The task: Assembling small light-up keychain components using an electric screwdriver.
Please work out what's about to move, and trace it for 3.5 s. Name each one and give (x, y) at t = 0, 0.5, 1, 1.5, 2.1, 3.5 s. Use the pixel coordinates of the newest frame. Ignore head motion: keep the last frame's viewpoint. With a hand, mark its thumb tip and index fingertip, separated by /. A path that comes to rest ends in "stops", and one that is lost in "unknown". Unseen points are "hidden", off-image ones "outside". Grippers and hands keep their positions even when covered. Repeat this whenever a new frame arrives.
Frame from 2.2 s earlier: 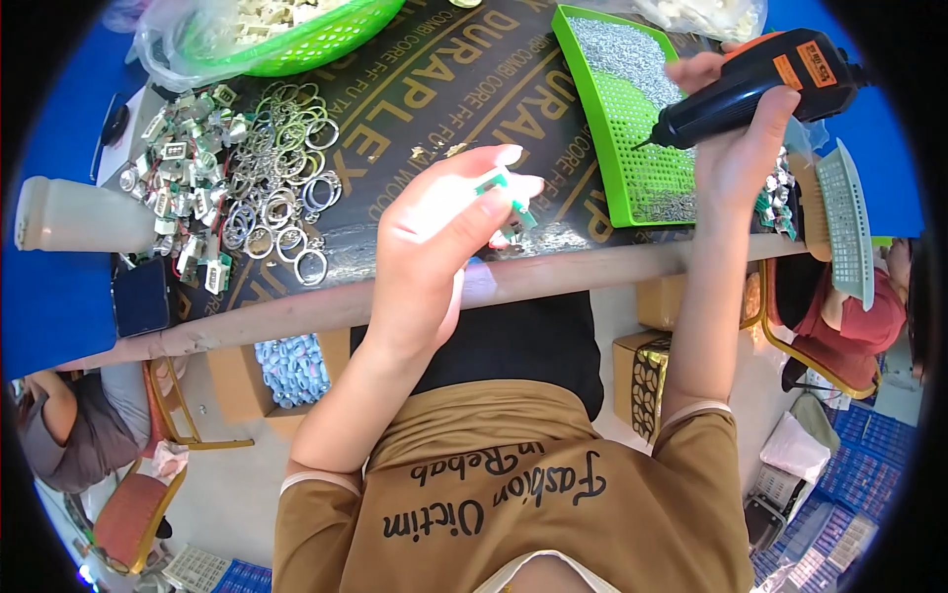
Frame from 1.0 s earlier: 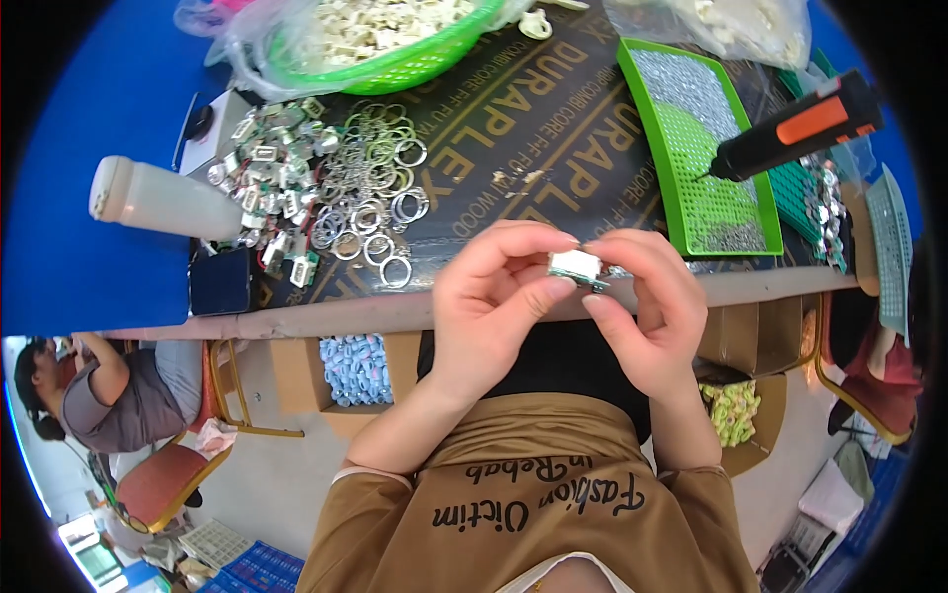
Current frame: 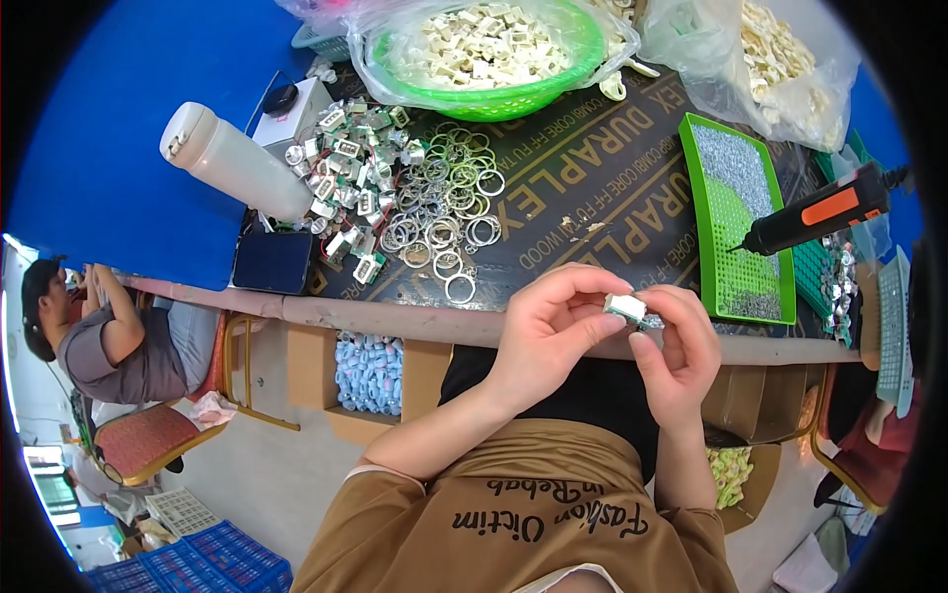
assembled white light module with green circuit board: (628, 310) (424, 160) hidden hidden hidden hidden
bunch of green circuit boards with wired LEDs: (838, 285) (838, 285) (838, 285) (838, 285) (831, 270) (733, 73)
left hand: (615, 323)/(623, 286) (405, 160)/(408, 145) (330, 121)/(321, 112) (469, 268)/(483, 250) (492, 265)/(503, 254) (490, 263)/(498, 253)
right hand: (629, 337)/(643, 297) (644, 333)/(661, 288) (632, 339)/(638, 325) (833, 333)/(853, 305) (827, 266)/(830, 226) (765, 59)/(749, 28)

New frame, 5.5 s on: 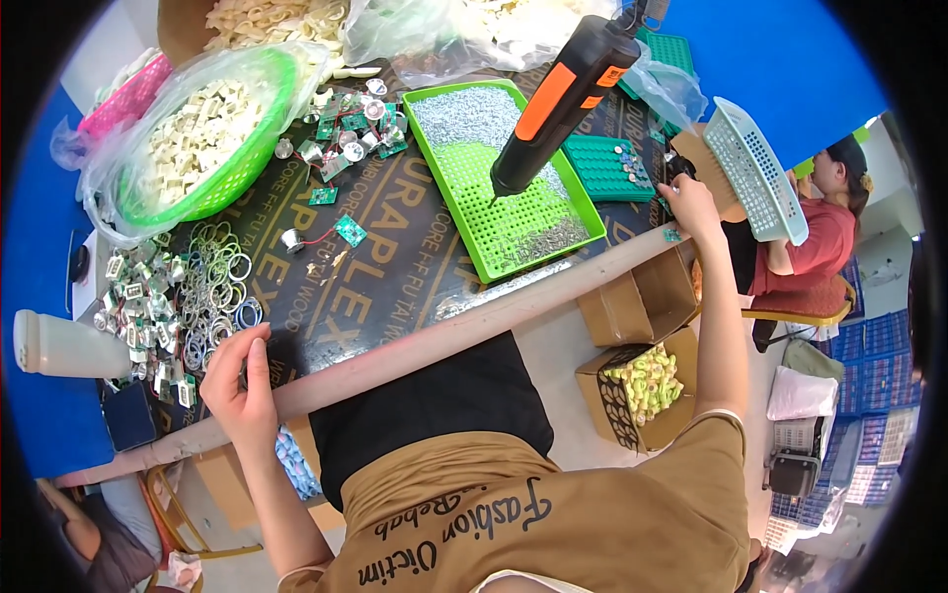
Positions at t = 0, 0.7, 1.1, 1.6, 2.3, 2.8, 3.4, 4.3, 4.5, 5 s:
small green circuit board with wired LED: (673, 233) (658, 162) (707, 137) hidden hidden hidden hidden hidden hidden hidden
handful of white plastic housings: hidden hidden hidden hidden hidden hidden (261, 128) (375, 267) (380, 274) (378, 275)
right hand: (659, 189)/(675, 188) (672, 142)/(672, 139) (701, 96)/(702, 101) (402, 46)/(392, 35) (481, 302)/(463, 304) (470, 305)/(460, 302) (462, 313)/(452, 308) stops

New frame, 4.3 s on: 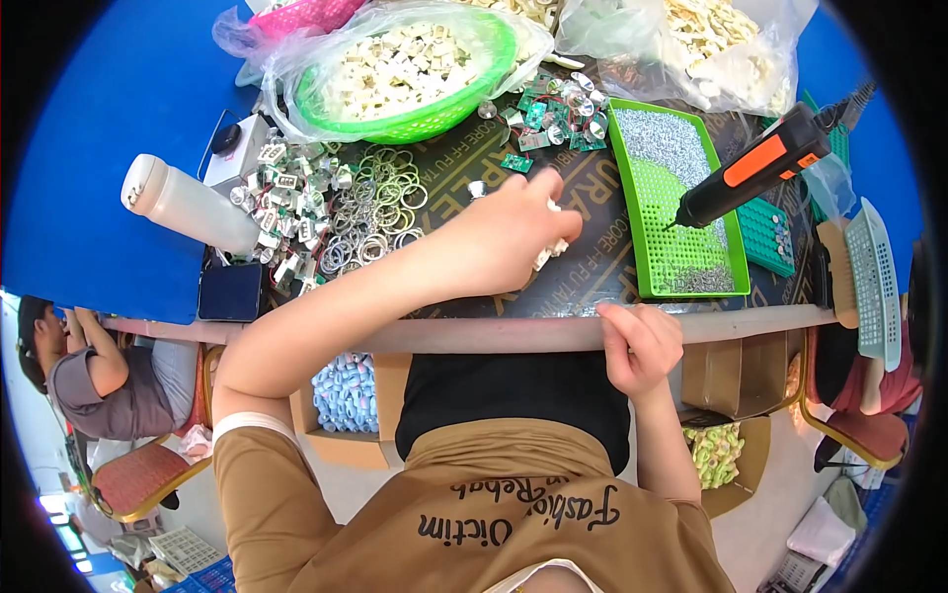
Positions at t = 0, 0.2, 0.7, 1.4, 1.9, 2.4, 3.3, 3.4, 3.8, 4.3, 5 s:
handful of white plastic housings: (551, 245) (552, 253) (555, 253) (526, 240) stops
lime green perforated screw tray: (678, 200) (678, 200) (678, 200) (678, 200) (678, 200) (678, 200) (678, 200) (678, 200) (678, 200) (682, 173) (671, 101)
left hand: (522, 250)/(565, 237) (522, 253)/(568, 237) (543, 276)/(589, 220) (450, 253)/(460, 238) (458, 94)/(464, 71) (436, 79)/(441, 65) (428, 29)/(432, 22) (455, 42)/(458, 34) (574, 332)/(595, 308) (666, 264)/(668, 260) (678, 159)/(678, 157)
right hand: (607, 317)/(605, 305) (609, 317)/(607, 305) (610, 320)/(606, 307) (673, 272)/(680, 265) (645, 293)/(648, 285) (776, 272)/(772, 267) (790, 234)/(786, 233) (794, 236)/(789, 233) (792, 233)/(783, 231) (761, 187)/(754, 199) (779, 192)/(774, 207)

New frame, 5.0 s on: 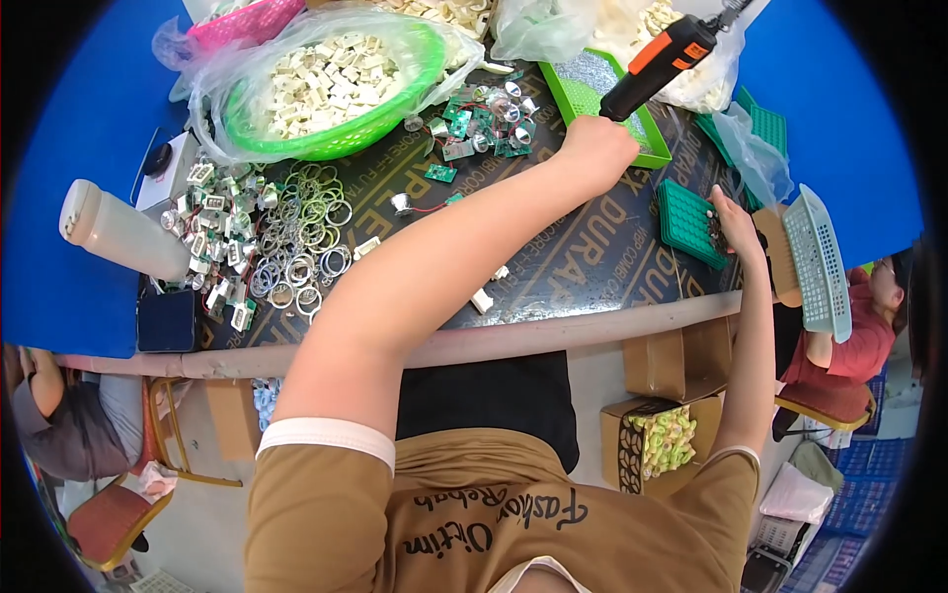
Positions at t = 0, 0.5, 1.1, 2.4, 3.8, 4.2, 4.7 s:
teal button battery tray: (692, 224) (645, 232) (553, 228) stops
white plastic battery housing: hidden hidden hidden (474, 341) (482, 297) stops
silver button battery: hidden hidden hidden hidden (587, 249) (488, 299) (481, 301)
left hand: (608, 160)/(608, 158) (540, 312)/(542, 298) (383, 291)/(381, 274) (455, 340)/(474, 309) (461, 297)/(484, 266) stops
right hand: (713, 186)/(709, 201) (677, 190)/(663, 197) (633, 211)/(635, 188) (569, 286)/(571, 272) (604, 257)/(607, 251) (507, 309)/(505, 296) (536, 291)/(531, 275)

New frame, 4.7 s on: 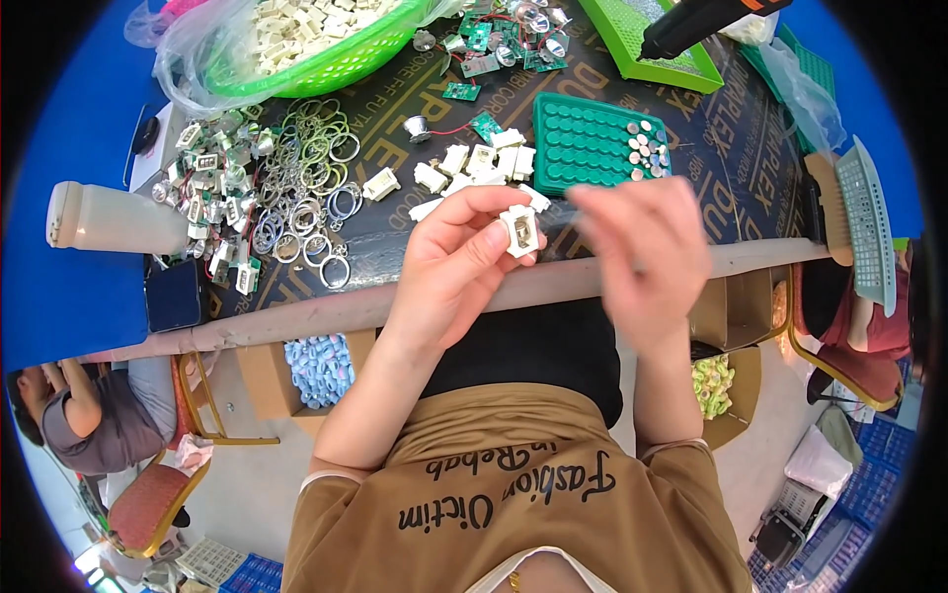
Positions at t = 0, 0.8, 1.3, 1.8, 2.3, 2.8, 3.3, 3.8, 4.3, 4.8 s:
white plastic battery housing: (520, 231) (527, 232) (519, 230) (521, 231) (528, 234) (526, 237) (532, 241) (522, 235) (519, 276) hidden
silver button battery: hidden hidden hidden (667, 190) (532, 222) hidden hidden hidden hidden hidden
left hand: (498, 232)/(522, 196) (502, 227)/(515, 190) (493, 224)/(506, 201) (496, 226)/(508, 199) (499, 225)/(514, 200) (508, 232)/(516, 208) (522, 245)/(524, 227) (509, 236)/(507, 218) (511, 272)/(536, 250) (372, 249)/(374, 237)
right hand: (588, 222)/(583, 202) (558, 245)/(551, 224) (626, 219)/(632, 182) (675, 195)/(682, 189) (553, 233)/(557, 220) (557, 236)/(559, 226) (541, 237)/(532, 206) (529, 237)/(507, 205) (597, 236)/(584, 224) (565, 250)/(559, 241)

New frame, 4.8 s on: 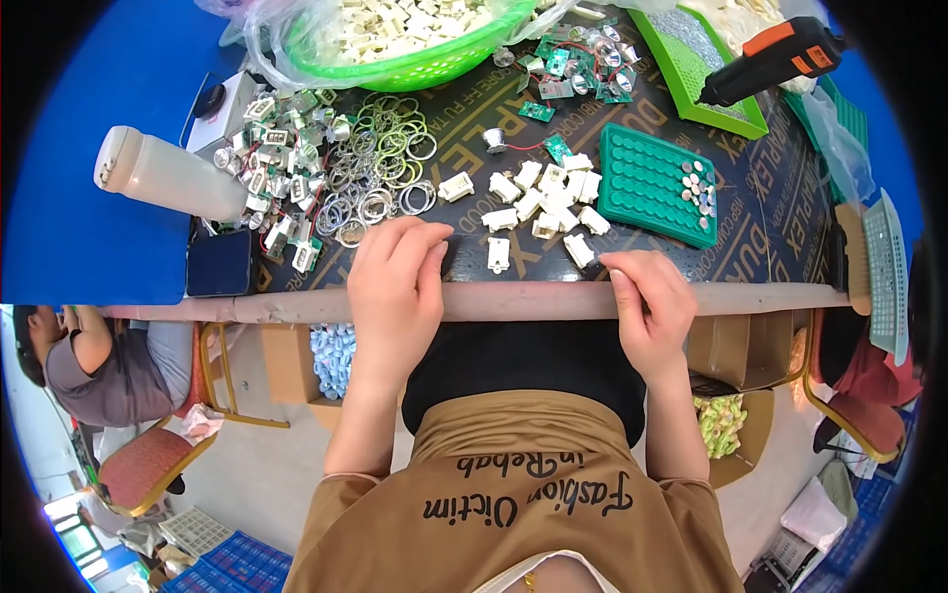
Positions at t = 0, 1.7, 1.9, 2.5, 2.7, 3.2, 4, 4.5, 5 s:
white plastic battery housing: (456, 187) (595, 247) (588, 243) (589, 247) (588, 261) (588, 257) (585, 257) stops
silver button battery: hidden hidden hidden (689, 215) (688, 211) (645, 238) (608, 250) (584, 259) (582, 255)
left hand: (437, 247)/(442, 237) (578, 240)/(601, 214) (572, 238)/(592, 209) (562, 228)/(583, 218) (562, 229)/(584, 222) (579, 255)/(583, 209) (570, 254)/(582, 227) (565, 249)/(580, 223) (564, 246)/(581, 218)
right hand: (615, 271)/(612, 262) (710, 226)/(716, 224) (706, 227)/(711, 224) (702, 224)/(707, 220) (700, 217)/(707, 217) (654, 245)/(665, 237) (634, 275)/(633, 251) (718, 213)/(721, 209) (717, 210)/(720, 204)

